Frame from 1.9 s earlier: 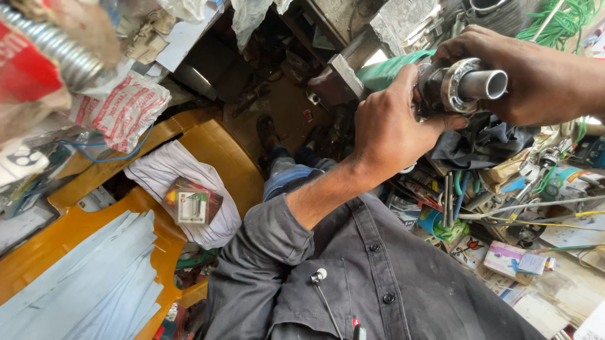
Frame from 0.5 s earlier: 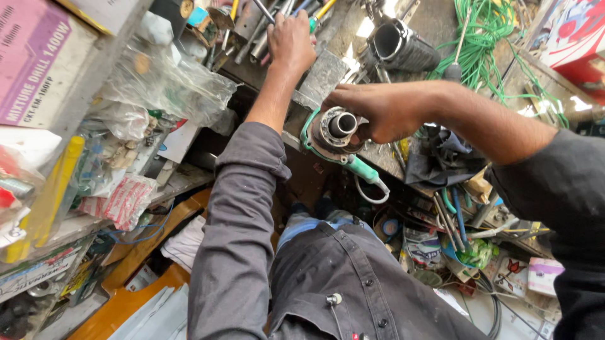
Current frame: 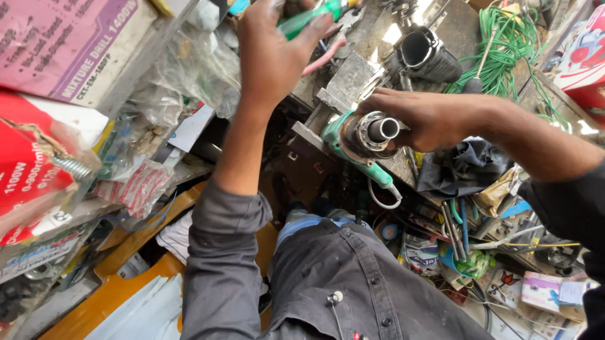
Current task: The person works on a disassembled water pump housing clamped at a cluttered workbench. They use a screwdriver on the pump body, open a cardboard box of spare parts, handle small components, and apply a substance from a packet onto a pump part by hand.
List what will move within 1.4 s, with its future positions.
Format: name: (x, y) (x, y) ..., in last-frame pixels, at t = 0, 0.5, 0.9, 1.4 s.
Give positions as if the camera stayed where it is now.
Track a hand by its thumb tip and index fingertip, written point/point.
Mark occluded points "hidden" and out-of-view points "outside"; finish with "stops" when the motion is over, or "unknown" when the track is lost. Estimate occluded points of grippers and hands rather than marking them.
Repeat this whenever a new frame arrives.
green-handled screwdriver with yellow shaft: (336, 8) (303, 55) (279, 73) (272, 81)
metal cylinder sleeve with collar: (378, 130) (393, 128) stops
left hand: (326, 16)/(309, 11) (257, 32)/(262, 33) (212, 28)/(239, 41) (200, 48)/(231, 62)
right hand: (385, 156)/(350, 115) (402, 145)/(363, 109) (398, 150)/(361, 111) (408, 142)/(362, 113)

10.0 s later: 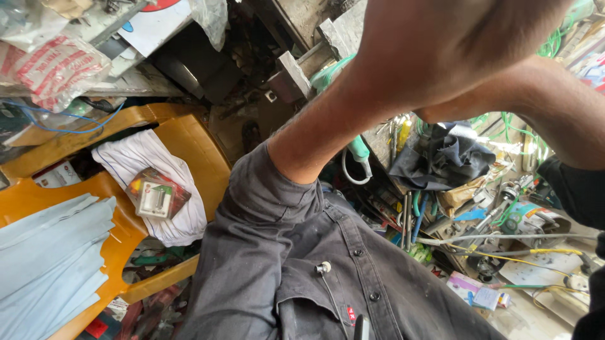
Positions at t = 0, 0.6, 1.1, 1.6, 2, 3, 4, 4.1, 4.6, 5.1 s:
green-handled screwdriver with yellow shaft: hidden hidden hidden (280, 61) (382, 97) (465, 127) stops
metal cylinder sleeve with collar: (398, 99) (403, 103) (431, 122) (461, 141) stops
dark grey cloth rag: (441, 158) (441, 158) (441, 158) (441, 158) (418, 159) (499, 159) (494, 171) (505, 172) (493, 171) (493, 171)
left hand: (557, 12)/(550, 4) outside outside (238, 145)/outside (483, 210)/(508, 181) (498, 163)/(500, 142) (473, 185)/(494, 150) (475, 199)/(497, 160) (434, 72)/(411, 61) (414, 42)/(372, 76)
right hand: (431, 96)/(442, 94) (421, 109)/(400, 91) (422, 107)/(408, 96) (448, 136)/(495, 104) (441, 165)/(455, 150) (503, 168)/(498, 147) (482, 174)/(494, 170) (489, 179)/(507, 170) (444, 145)/(459, 142) (415, 146)/(418, 142)

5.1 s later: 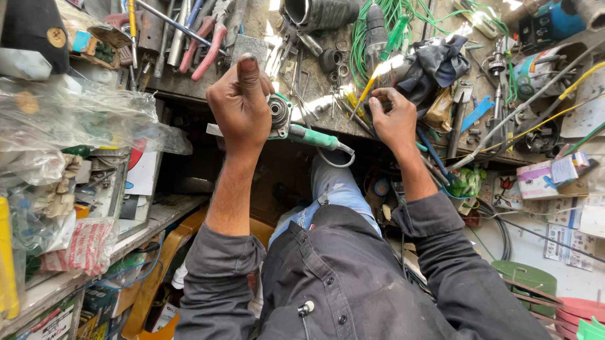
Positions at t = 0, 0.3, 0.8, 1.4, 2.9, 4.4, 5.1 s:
small yellow screwdriver: (354, 102) (355, 99) (357, 88) (353, 118) (305, 132) (297, 142) (294, 140)
left hand: (248, 61)/(262, 94) (241, 56)/(266, 88) (237, 65)/(263, 89) (232, 69)/(259, 92) (222, 104)/(262, 95) (203, 152)/(239, 108) (209, 140)/(240, 100)
right hand: (372, 100)/(374, 95) (355, 103)/(359, 99) (354, 90)/(362, 74) (359, 132)/(364, 126) (316, 135)/(313, 125) (307, 159)/(300, 143) (306, 154)/(302, 139)

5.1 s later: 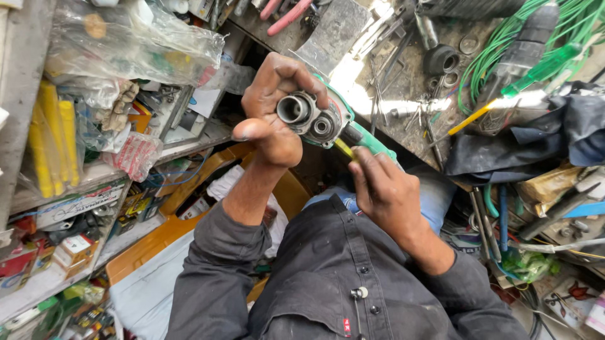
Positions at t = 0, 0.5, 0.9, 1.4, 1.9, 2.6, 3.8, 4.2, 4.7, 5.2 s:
small yellow screwdriver: (346, 150) (375, 132) (367, 130) (400, 120) (412, 107) (363, 134) (360, 131) (361, 132) (370, 123) (372, 124)
left hand: (240, 139)/(305, 85) (264, 115)/(326, 68) (267, 115)/(333, 66) (313, 89)/(363, 50) (394, 36)/outside (275, 112)/(340, 66) (273, 116)/(337, 63) stops
right hand: (356, 161)/(359, 145) (375, 142)/(377, 131) (373, 141)/(374, 128) (400, 125)/(401, 116) (424, 120)/(419, 110) (374, 142)/(376, 130) (372, 140)/(374, 128) (371, 141)/(372, 129) (376, 139)/(378, 126) (375, 138)/(376, 125)

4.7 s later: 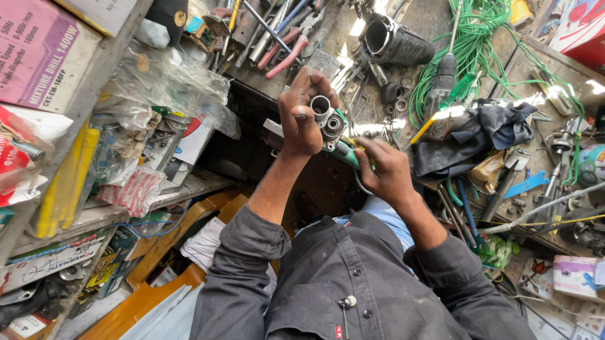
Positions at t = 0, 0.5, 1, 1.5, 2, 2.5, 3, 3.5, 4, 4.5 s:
small yellow screwdriver: (350, 143) (352, 143) (344, 147) (362, 146) (431, 144) (416, 144) (423, 169) (411, 165) (398, 156) (395, 157)
left hand: (296, 116)/(326, 92) (295, 116)/(326, 91) (297, 116)/(326, 92) (295, 118)/(323, 89) (292, 146)/(282, 82) (376, 151)/(382, 138) (378, 140)/(380, 133) (380, 139)/(394, 132) (379, 135)/(392, 134) (373, 131)/(383, 130)
right hand: (357, 154)/(356, 143) (356, 153)/(355, 143) (354, 156)/(353, 145) (370, 159)/(369, 144) (426, 150)/(438, 145) (413, 150)/(422, 141) (424, 177)/(427, 170) (411, 170)/(410, 156) (407, 168)/(404, 157) (391, 157)/(394, 149)

